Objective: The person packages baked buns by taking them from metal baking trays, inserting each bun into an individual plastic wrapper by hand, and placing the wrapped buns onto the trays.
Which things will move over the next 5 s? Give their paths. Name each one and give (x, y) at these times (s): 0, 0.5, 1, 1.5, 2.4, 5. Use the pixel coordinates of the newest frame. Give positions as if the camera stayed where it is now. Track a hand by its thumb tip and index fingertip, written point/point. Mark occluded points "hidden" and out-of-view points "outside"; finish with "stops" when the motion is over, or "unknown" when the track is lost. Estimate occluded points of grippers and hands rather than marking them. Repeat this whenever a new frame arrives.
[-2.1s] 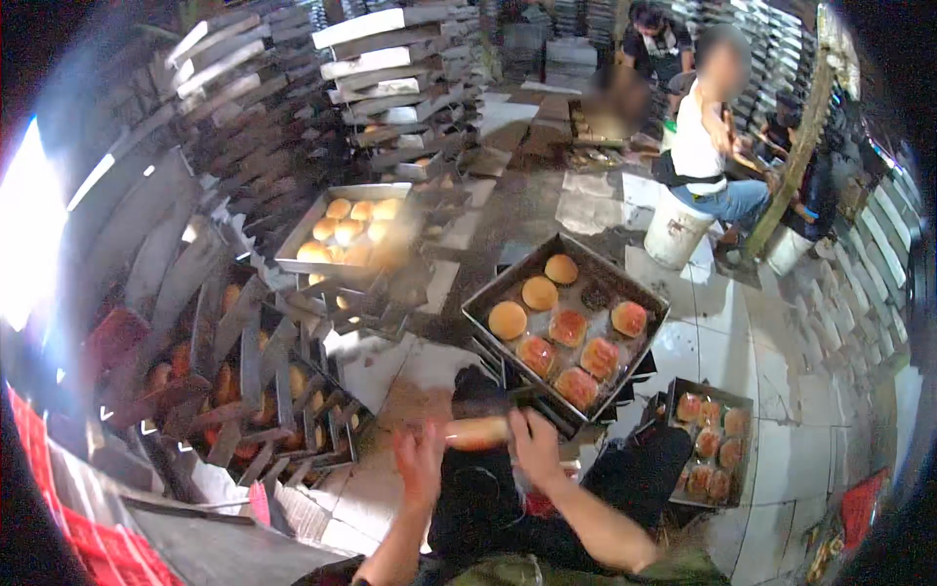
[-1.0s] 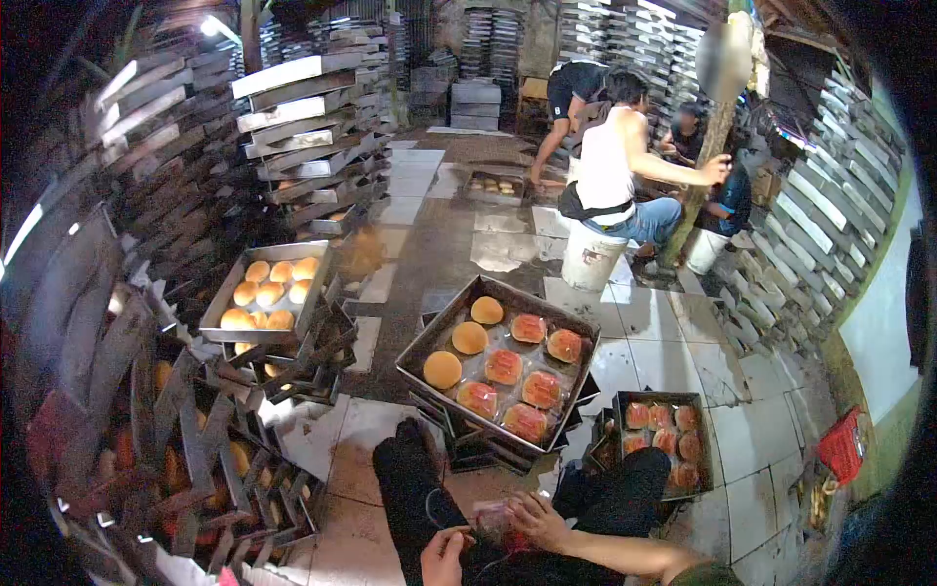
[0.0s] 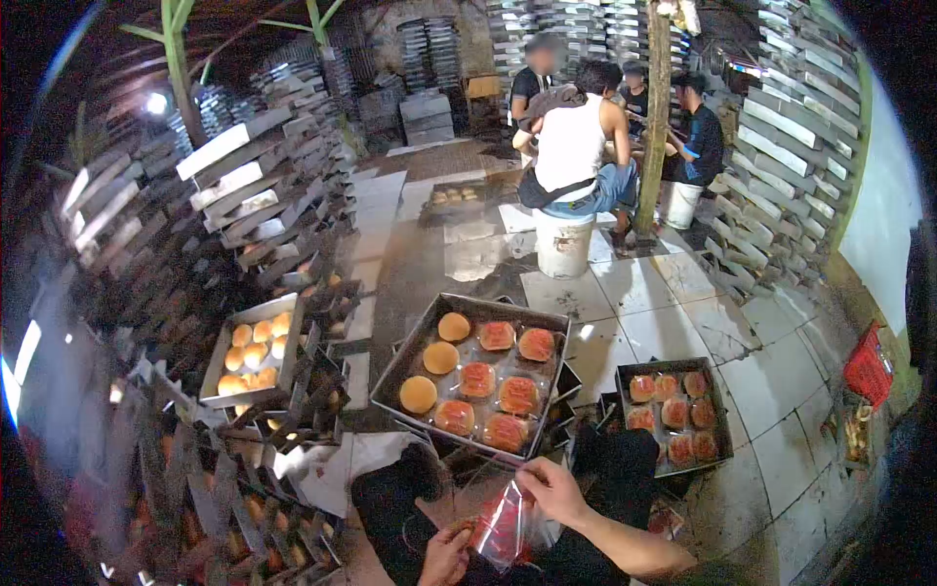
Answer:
round golden bun: (419, 394) (419, 394) (417, 397) (446, 400) (380, 511) hidden
clear red-printed plastic wrapper: (502, 524) (431, 504) (384, 504) (420, 480) (398, 509) hidden
left hand: (470, 527)/(475, 519) (385, 499)/(388, 504) (341, 489)/(342, 487) (364, 464)/(368, 467) (336, 515)/(356, 493) unknown
right hand: (519, 474)/(517, 470) (484, 364)/(484, 368) (395, 375)/(407, 367) (429, 364)/(433, 366) (391, 582)/(376, 539) unknown

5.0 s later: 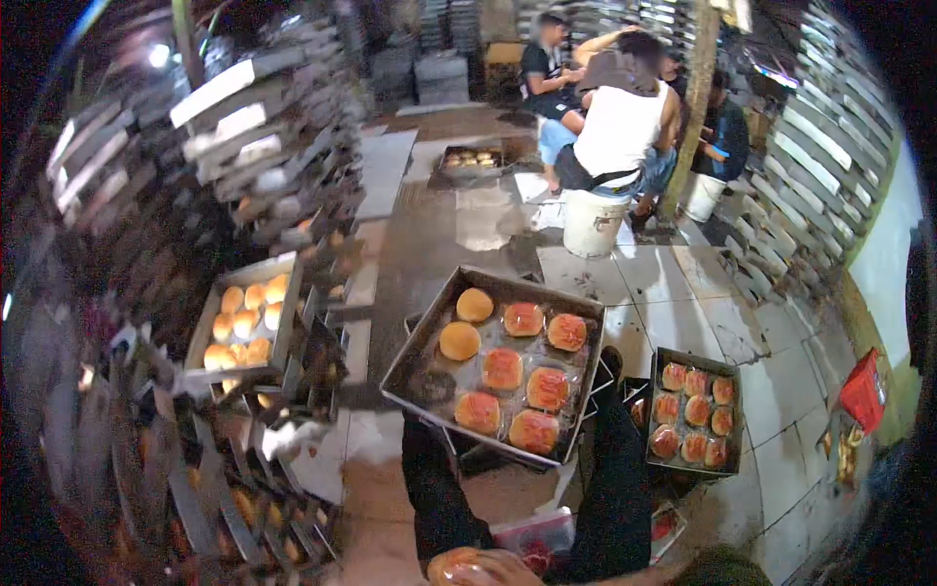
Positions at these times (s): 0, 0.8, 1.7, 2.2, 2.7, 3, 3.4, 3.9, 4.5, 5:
round golden bun: (460, 341) (460, 341) (460, 341) (460, 341) (435, 346) (479, 386) (544, 517) (508, 574) (370, 556) (381, 535)
clear red-printed plastic wrapper: hidden (510, 536) (550, 506) (407, 470) (416, 471) (420, 472) (516, 521) outside (355, 565) (390, 545)

